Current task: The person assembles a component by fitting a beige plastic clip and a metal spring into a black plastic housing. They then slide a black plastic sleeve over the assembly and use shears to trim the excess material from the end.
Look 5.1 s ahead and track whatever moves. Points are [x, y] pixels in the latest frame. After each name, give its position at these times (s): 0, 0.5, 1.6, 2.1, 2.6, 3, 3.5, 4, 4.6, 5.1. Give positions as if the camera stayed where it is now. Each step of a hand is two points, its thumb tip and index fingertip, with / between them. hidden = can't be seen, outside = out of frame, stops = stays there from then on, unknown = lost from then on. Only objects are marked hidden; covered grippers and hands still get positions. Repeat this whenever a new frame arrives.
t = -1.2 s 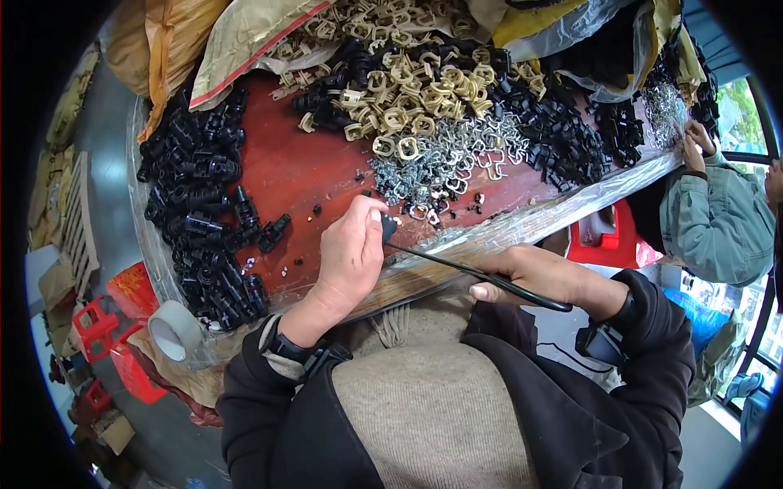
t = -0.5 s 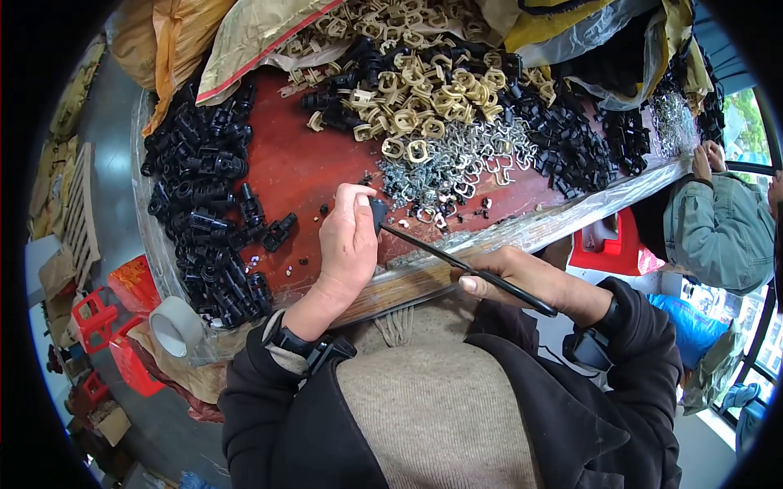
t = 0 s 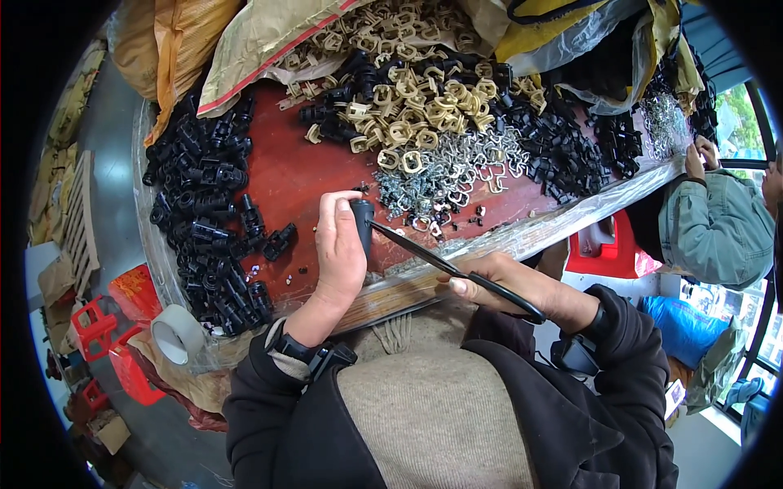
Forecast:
black plastic housing assembly: [362, 226] [364, 229] [377, 226] [372, 212] [355, 191] [345, 182] [358, 192] [361, 225] [352, 208] [340, 192]
black-handled shears: [455, 273] [467, 287] [461, 289] [455, 271] [442, 259] [435, 250] [439, 250] [432, 271] [423, 262] [414, 249]
left hand: [342, 200]/[359, 197] [333, 189]/[369, 193] [376, 194]/[391, 208] [379, 182]/[386, 199] [342, 157]/[367, 173] [317, 148]/[355, 159] [352, 157]/[366, 182] [373, 190]/[372, 217] [342, 173]/[363, 197] [312, 160]/[341, 176]
right hand: [452, 288]/[450, 284] [478, 308]/[454, 294] [546, 256]/[430, 318] [528, 219]/[420, 285] [520, 214]/[410, 266] [514, 209]/[399, 254] [494, 236]/[421, 255] [487, 263]/[419, 286] [475, 254]/[409, 275] [470, 240]/[394, 255]

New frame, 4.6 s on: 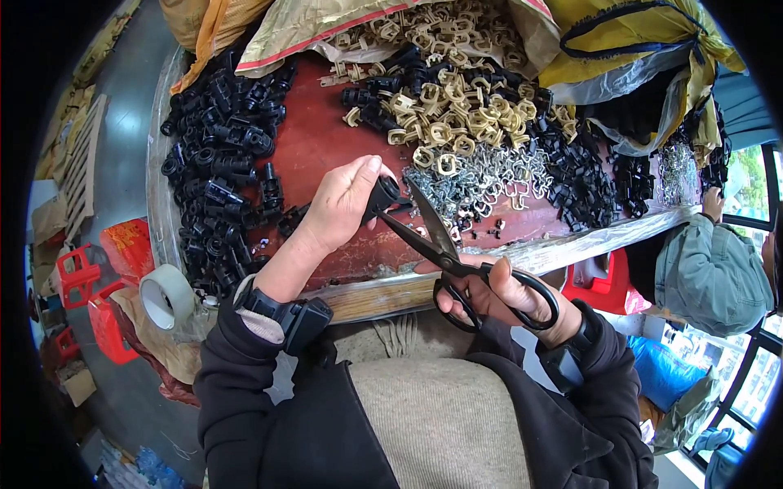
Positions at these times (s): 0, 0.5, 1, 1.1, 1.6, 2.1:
black plastic housing assembly: [380, 197] [371, 179] [370, 180] [360, 176] [361, 192] [378, 202]
black-handled shears: [448, 262] [441, 247] [440, 243] [448, 247] [474, 259] [480, 265]
left hand: [379, 160]/[392, 188] [351, 141]/[374, 164] [349, 136]/[372, 161] [341, 133]/[365, 158] [347, 144]/[372, 174] [371, 152]/[391, 182]
right hand: [502, 261]/[428, 273] [502, 247]/[414, 251] [495, 239]/[420, 249] [495, 248]/[432, 255] [496, 288]/[451, 257] [476, 293]/[460, 263]

